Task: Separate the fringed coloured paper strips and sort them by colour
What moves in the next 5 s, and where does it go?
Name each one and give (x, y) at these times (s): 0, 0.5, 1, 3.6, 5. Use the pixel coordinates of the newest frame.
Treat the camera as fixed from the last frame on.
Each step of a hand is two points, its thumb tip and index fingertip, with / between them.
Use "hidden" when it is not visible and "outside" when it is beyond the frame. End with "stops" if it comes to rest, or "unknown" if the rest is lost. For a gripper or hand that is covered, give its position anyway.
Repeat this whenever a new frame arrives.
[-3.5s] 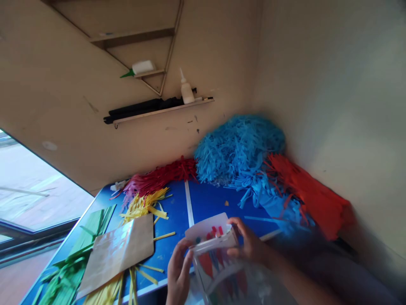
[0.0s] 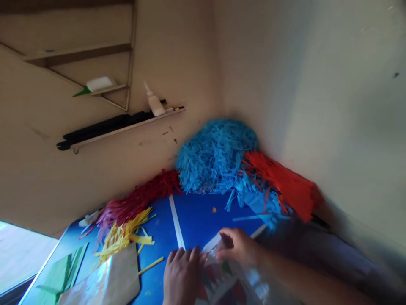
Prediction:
clear plastic packet with colourful tassel label: (223, 275) (229, 282) (224, 284) outside (211, 275)
brown cardboard sheet: (108, 281) (108, 281) (108, 281) outside (141, 253)
left hand: (201, 249)/(200, 243) (207, 252)/(213, 237) (203, 261)/(203, 248) outside (170, 243)/(169, 232)

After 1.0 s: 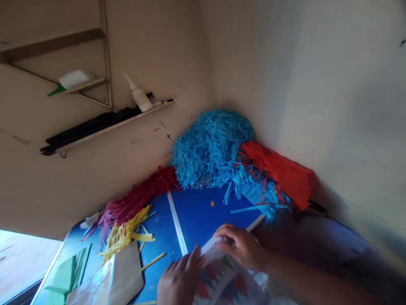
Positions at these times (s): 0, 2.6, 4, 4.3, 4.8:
clear plastic packet with colourful tassel label: (221, 278) outside (209, 270) (220, 284) outside
brown cardboard sheet: (113, 280) outside (141, 253) stops
small piece of clear tape: hidden hidden hidden (207, 208) (200, 225)
left hand: (200, 257)/(200, 244) outside (167, 243)/(165, 231) (202, 265)/(202, 248) unknown
right hand: (215, 243)/(211, 238) outside (207, 241)/(205, 205) (212, 257)/(210, 211) outside/(202, 223)

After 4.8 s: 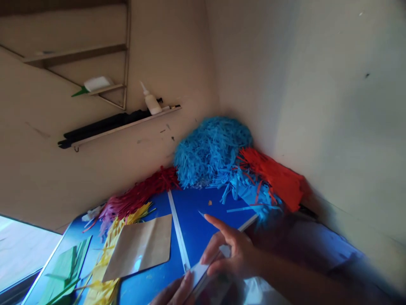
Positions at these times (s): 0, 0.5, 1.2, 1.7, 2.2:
clear plastic packet with colourful tassel label: (213, 284) (218, 294) (192, 280) (193, 288) (197, 289)
right hand: (209, 281)/(202, 213) (214, 273)/(207, 208) (214, 261)/(208, 237) (186, 288)/(192, 252) (188, 272)/(199, 249)

